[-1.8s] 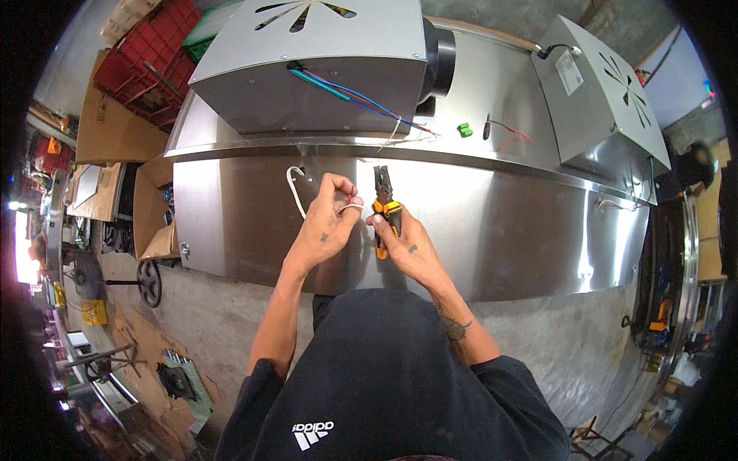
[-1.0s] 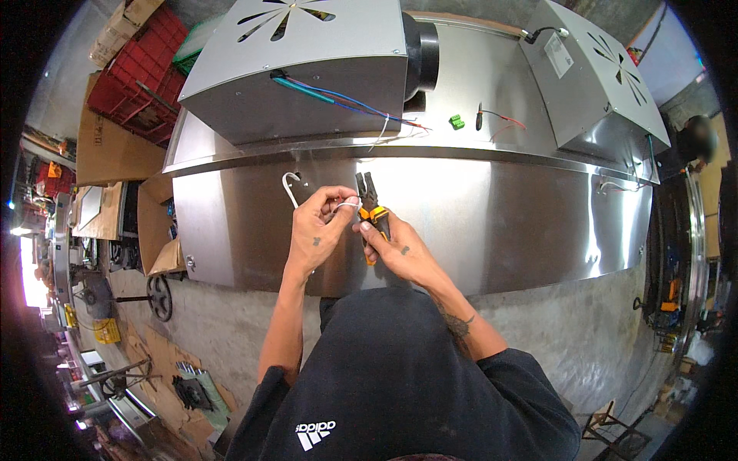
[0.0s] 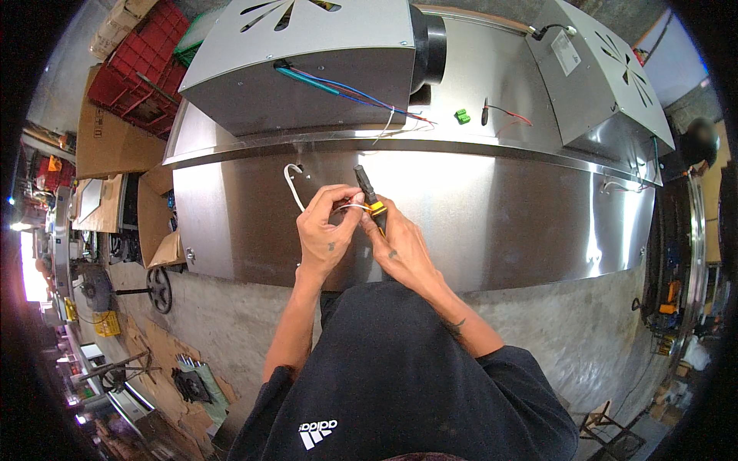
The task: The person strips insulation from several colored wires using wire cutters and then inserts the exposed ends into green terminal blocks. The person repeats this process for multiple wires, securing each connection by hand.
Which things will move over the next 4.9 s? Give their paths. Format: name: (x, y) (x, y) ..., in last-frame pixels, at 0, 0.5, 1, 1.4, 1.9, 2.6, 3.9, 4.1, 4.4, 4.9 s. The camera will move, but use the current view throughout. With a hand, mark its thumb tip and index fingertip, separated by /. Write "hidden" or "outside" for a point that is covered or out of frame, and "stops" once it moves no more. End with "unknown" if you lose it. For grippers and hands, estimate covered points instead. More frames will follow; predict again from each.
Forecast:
yellow and black pliers: (375, 206) (377, 204) (373, 207) (387, 194) (394, 191) (392, 198) (378, 202) stops
left hand: (360, 199)/(356, 190) (361, 198)/(357, 187) (381, 221)/(353, 214) (387, 205)/(348, 221) (374, 194)/(349, 204) (358, 201)/(354, 192) (361, 197)/(358, 188) stops
right hand: (364, 217)/(375, 203) (367, 219)/(378, 197) (375, 228)/(373, 199) (381, 214)/(382, 197) (380, 199)/(386, 192) (379, 207)/(381, 204) (367, 213)/(374, 194) stops

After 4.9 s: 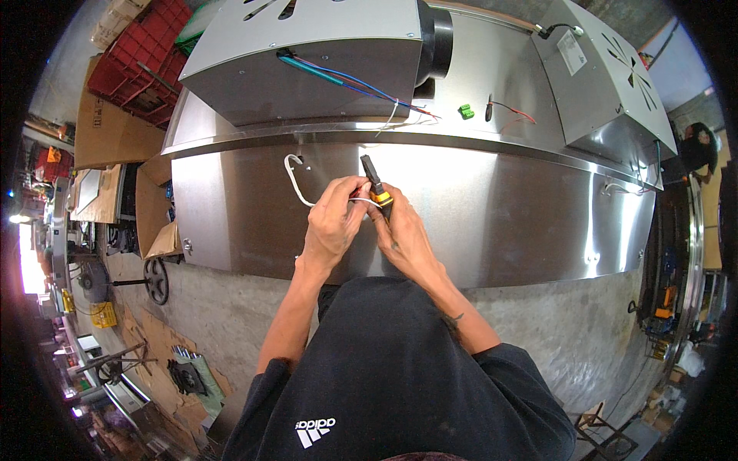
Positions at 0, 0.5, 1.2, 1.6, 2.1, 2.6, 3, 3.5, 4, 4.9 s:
yellow and black pliers: (381, 197) (382, 196) (380, 197) (386, 190) (402, 180) (398, 176) (401, 168) (394, 180) (387, 184) (401, 161)
white cable with colored wire ends: (306, 203) (302, 201) (302, 202) (306, 198) (301, 202) (303, 204) (302, 200) (294, 186) stops
left hand: (367, 192)/(362, 179) (375, 193)/(364, 181) (371, 202)/(346, 207) (376, 176)/(345, 202) (373, 182)/(347, 199) (366, 185)/(346, 199) (368, 189)/(360, 181) (350, 171)/(351, 168) (349, 170)/(350, 172) (355, 176)/(354, 172)
right hand: (373, 207)/(380, 187) (376, 211)/(383, 187) (386, 222)/(382, 189) (375, 202)/(382, 190) (383, 187)/(389, 177) (372, 190)/(377, 169) (376, 181)/(382, 168) (377, 189)/(377, 186) (371, 194)/(376, 193) (373, 168)/(379, 156)

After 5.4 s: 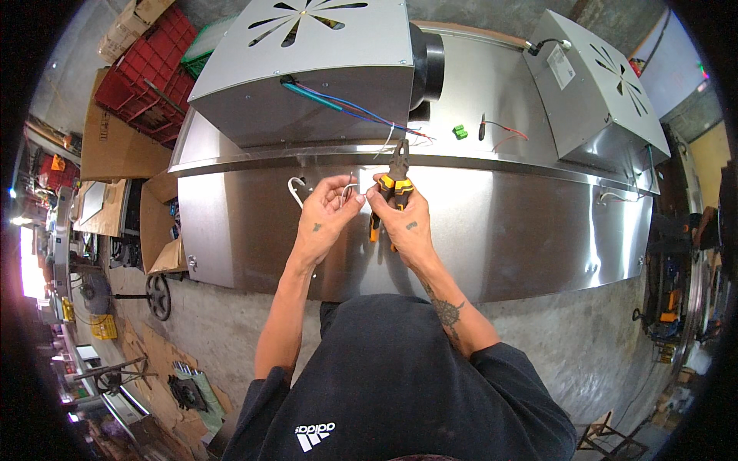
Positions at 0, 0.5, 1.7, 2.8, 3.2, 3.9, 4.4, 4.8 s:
yellow and black pliers: (397, 186) (381, 207) (377, 219) (378, 214) (379, 213) (379, 213) (375, 211) (374, 211)
white cable with colored wire ends: (300, 204) (297, 209) (300, 217) stops
left hand: (357, 190)/(354, 180) (360, 196)/(359, 187) (359, 203)/(356, 194) (363, 210)/(362, 197) (364, 210)/(360, 195) (362, 210)/(358, 198) (372, 213)/(354, 220) (371, 213)/(341, 225)
right hand: (369, 193)/(374, 180) (369, 213)/(376, 215) (366, 225)/(370, 235) (369, 225)/(381, 214) (370, 224)/(379, 214) (371, 224)/(381, 211) (368, 231)/(372, 212) (368, 231)/(372, 214)

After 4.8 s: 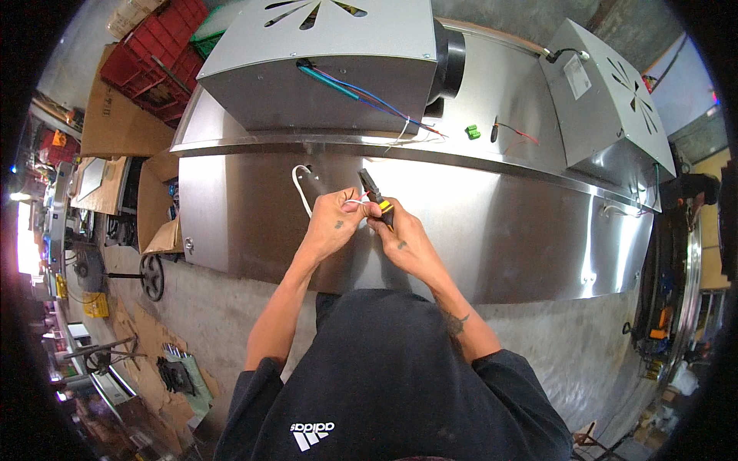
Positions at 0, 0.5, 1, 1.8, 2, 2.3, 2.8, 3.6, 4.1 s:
yellow and black pliers: (381, 204) (380, 201) (395, 192) (403, 178) (396, 185) (380, 201) stops
left hand: (378, 206)/(347, 216) (375, 198)/(352, 214) (374, 187)/(349, 205) (368, 197)/(363, 194) (364, 193)/(363, 186) (363, 190)/(362, 185) (361, 192)/(361, 185) (370, 191)/(363, 180) (370, 190)/(364, 179)
right hand: (374, 224)/(378, 207) (372, 216)/(378, 210) (382, 201)/(389, 198) (378, 187)/(386, 175) (381, 193)/(381, 191) (370, 208)/(373, 209) (369, 208)/(377, 203) (372, 210)/(380, 195) (371, 211)/(380, 195)

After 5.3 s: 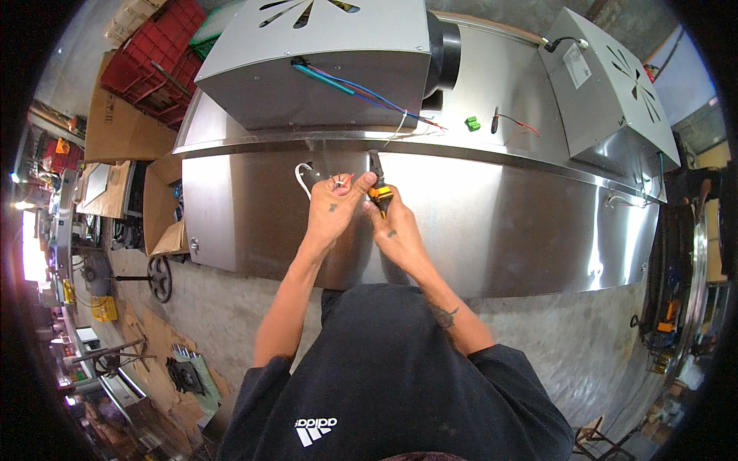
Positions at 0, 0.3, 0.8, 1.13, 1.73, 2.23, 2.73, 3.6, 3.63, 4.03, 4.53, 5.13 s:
yellow and black pliers: (381, 192) (396, 179) (405, 172) (399, 173) (394, 182) (403, 182) (385, 196) (383, 200) (383, 199) stops
white cable with colored wire ends: (309, 196) (309, 202) (307, 209) (306, 212) (309, 209) (305, 192) (303, 195) (306, 206) (306, 204) (306, 201) stops
left hand: (374, 174)/(349, 200) (373, 181)/(357, 203) (371, 187)/(353, 201) (368, 190)/(351, 202) (370, 194)/(362, 195) (371, 192)/(367, 189) (364, 183)/(359, 175) (368, 190)/(364, 178) (368, 189)/(364, 177) stops
right hand: (367, 202)/(377, 191) (379, 186)/(389, 180) (381, 183)/(386, 167) (378, 185)/(384, 171) (366, 192)/(375, 175) (378, 190)/(384, 175) (371, 203)/(383, 199) (375, 210)/(385, 199) (375, 209)/(385, 199) (374, 204)/(385, 196) stops

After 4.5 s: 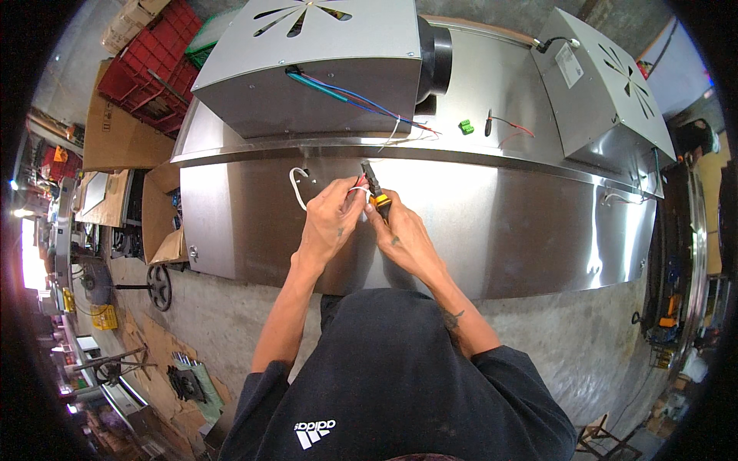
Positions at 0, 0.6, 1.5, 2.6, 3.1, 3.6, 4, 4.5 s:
yellow and black pliers: (378, 199) (380, 198) (382, 199) (389, 193) (395, 186) (398, 180) (384, 196) (379, 201)
left hand: (363, 192)/(361, 178) (365, 193)/(362, 178) (371, 198)/(359, 192) (370, 186)/(347, 204) (365, 191)/(347, 211) (367, 196)/(360, 200) (357, 187)/(357, 183) (358, 189)/(355, 184)
right hand: (370, 209)/(383, 199) (371, 209)/(383, 197) (374, 213)/(382, 194) (375, 203)/(386, 194) (376, 195)/(384, 185) (373, 190)/(381, 173) (372, 202)/(377, 200) (367, 210)/(377, 206)

